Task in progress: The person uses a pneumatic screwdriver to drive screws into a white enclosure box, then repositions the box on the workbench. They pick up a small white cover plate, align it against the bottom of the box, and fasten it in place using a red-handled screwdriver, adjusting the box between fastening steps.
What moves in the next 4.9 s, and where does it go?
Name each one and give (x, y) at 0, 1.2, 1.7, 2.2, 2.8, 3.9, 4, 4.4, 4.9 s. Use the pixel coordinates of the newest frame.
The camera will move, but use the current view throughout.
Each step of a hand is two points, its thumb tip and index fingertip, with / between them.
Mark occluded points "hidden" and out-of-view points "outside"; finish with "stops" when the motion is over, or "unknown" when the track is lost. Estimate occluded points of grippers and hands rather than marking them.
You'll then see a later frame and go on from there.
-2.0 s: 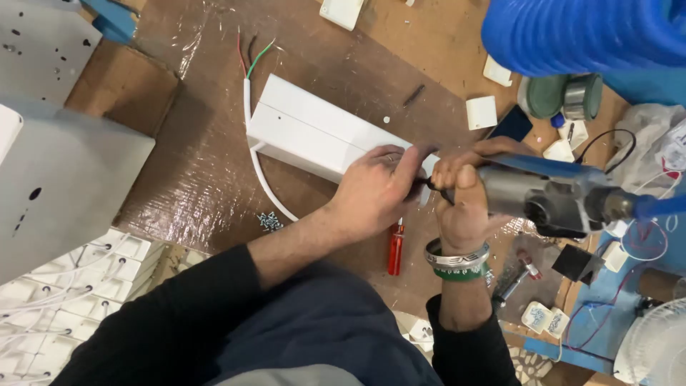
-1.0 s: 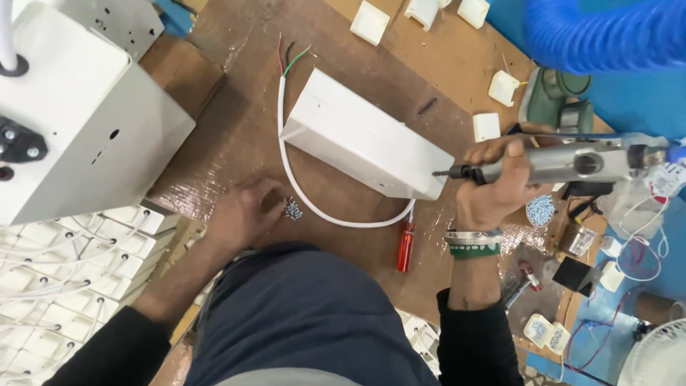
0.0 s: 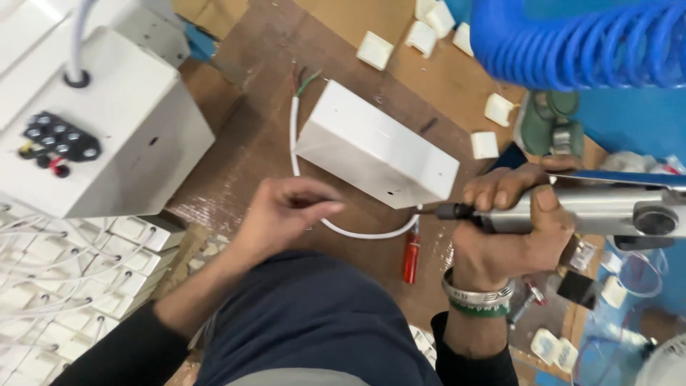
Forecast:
silver pneumatic screwdriver: (590, 212) (427, 54) (410, 47) (403, 37) (412, 31) (550, 277) (539, 296) (459, 261) (474, 245)
white enclosure box with cable: (375, 147) (371, 152) (367, 144) (362, 147) (364, 147) (399, 164) (397, 167) (402, 163) (443, 163)
left hand: (337, 209)/(336, 200) (335, 121)/(319, 65) (333, 113)/(310, 61) (334, 110)/(305, 54) (335, 111)/(313, 58) (358, 115)/(358, 92) (358, 119)/(358, 102) (357, 123)/(358, 120) (439, 207)/(447, 162)
right hand: (543, 198)/(544, 171) (381, 53)/(394, 25) (360, 50)/(376, 25) (348, 46)/(366, 3) (360, 39)/(374, 23) (514, 272)/(528, 257) (508, 287)/(511, 275) (452, 265)/(472, 259) (460, 255)/(470, 246)

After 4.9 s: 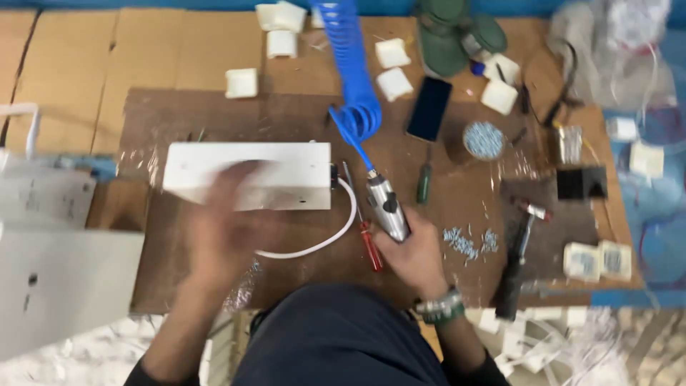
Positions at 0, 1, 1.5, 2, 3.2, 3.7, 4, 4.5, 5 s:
silver pneumatic screwdriver: (389, 212) (133, 129) (105, 115) (101, 135) (251, 133) (374, 280) (426, 310) (497, 303) (431, 193)
white enclosure box with cable: (252, 174) (228, 196) (236, 186) (248, 189) (272, 156) stops
left hand: (276, 213)/(261, 170) (163, 193)/(156, 181) (156, 186)/(151, 175) (153, 186)/(145, 173) (161, 204)/(163, 190) (402, 249)/(405, 244) (482, 237)/(486, 233) (485, 255)/(487, 247) (354, 255)/(354, 232)
right hand: (376, 231)/(389, 215) (106, 146)/(97, 108) (87, 135)/(80, 110) (88, 159)/(78, 138) (228, 150)/(229, 127) (352, 290)/(361, 275) (414, 323)/(420, 290) (473, 312)/(489, 285) (409, 195)/(406, 177)

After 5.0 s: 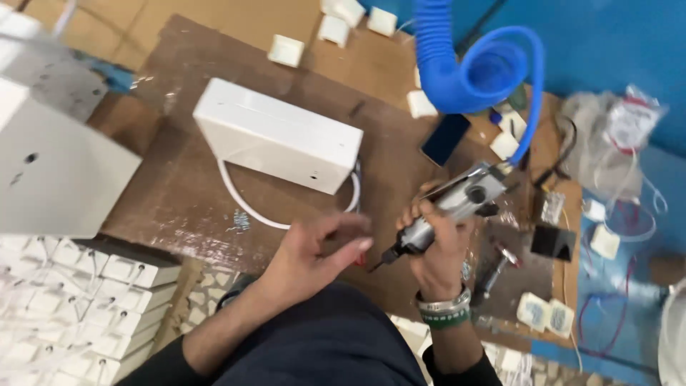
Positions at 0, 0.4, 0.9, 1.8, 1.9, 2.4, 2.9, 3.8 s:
silver pneumatic screwdriver: (450, 209) (364, 192) (332, 175) (299, 110) (311, 108) (277, 98) (268, 97) (251, 78)
left hand: (371, 250)/(372, 229) (350, 214)/(329, 162) (210, 219)/(217, 211) (229, 237)/(233, 229) (227, 234)/(230, 227) (227, 225)/(232, 221) (224, 225)/(228, 217) (208, 179)/(217, 166)
right hand: (429, 206)/(429, 189) (336, 224)/(355, 195) (309, 183)/(320, 157) (280, 111)/(284, 108) (290, 107)/(296, 109) (253, 98)/(263, 88) (244, 100)/(256, 84) (242, 69)/(242, 52)

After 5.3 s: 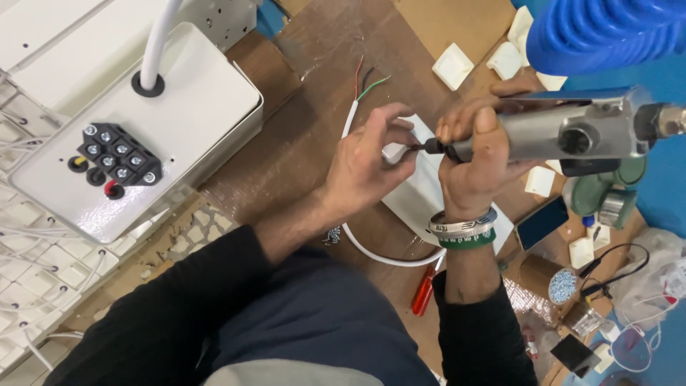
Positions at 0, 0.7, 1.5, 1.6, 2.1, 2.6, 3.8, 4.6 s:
silver pneumatic screwdriver: (541, 132) (521, 112) (560, 141) (639, 206) (462, 291) (443, 293) stops
white enclosure box with cable: (427, 193) (425, 195) (442, 194) (452, 186) (455, 200) (406, 238) (403, 223) (421, 197)
left hand: (412, 156)/(405, 107) (415, 157)/(406, 102) (423, 166)/(414, 101) (423, 166)/(418, 102) (428, 166)/(449, 113) (385, 197)/(379, 188) (368, 203)/(341, 182) (410, 216)/(385, 171)
right hand: (486, 113)/(510, 82) (458, 107)/(474, 91) (525, 120)/(547, 101) (598, 194)/(619, 184) (463, 303)/(484, 305) (464, 290)/(437, 271) (485, 277)/(463, 247) (439, 263)/(482, 205)

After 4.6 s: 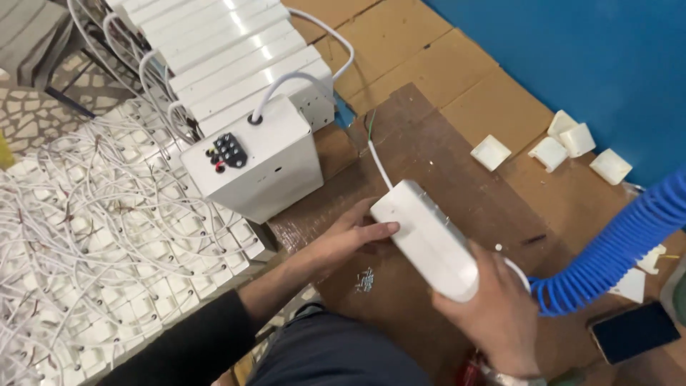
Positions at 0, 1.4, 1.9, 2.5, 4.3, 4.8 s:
white enclosure box with cable: (429, 238) (397, 237) (401, 266) (422, 282) (416, 250) (416, 250)
left hand: (394, 224)/(391, 205) (358, 255)/(365, 229) (358, 256)/(367, 228) (402, 297)/(457, 271) outside outside
right hand: (436, 291)/(475, 238) (380, 290)/(439, 276) (418, 383)/outside outside outside unknown

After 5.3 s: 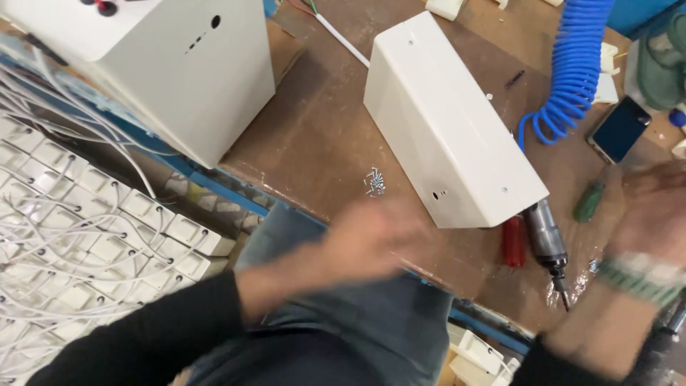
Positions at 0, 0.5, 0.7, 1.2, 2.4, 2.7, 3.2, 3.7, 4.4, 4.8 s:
white enclosure box with cable: (450, 129) (436, 137) (429, 130) (432, 155) (458, 145) stops
small white cover plate: (445, 7) (445, 7) (445, 7) (445, 7) (445, 7) (445, 7) (438, 7) (340, 127) (367, 275) (360, 265)
small pile of screws: (374, 182) (353, 172) (346, 169) (325, 158) hidden hidden hidden hidden (307, 171) (307, 171)
left hand: (423, 252)/(429, 238) (331, 181)/(335, 169) (329, 165)/(330, 156) (332, 157)/(334, 147) (376, 123)/(373, 99) (404, 9)/(403, 2) (418, 24)/(419, 10) (334, 147)/(325, 136) (282, 188)/(283, 183) (280, 182)/(273, 180)
right hand: (574, 247)/outside (409, 217)/(484, 199) (398, 208)/(470, 196) (418, 232)/(484, 216) (495, 236)/(520, 227) (495, 243)/(522, 232) (493, 242)/(517, 233) (506, 281)/(528, 287) (373, 279)/(372, 261) (377, 272)/(366, 255)

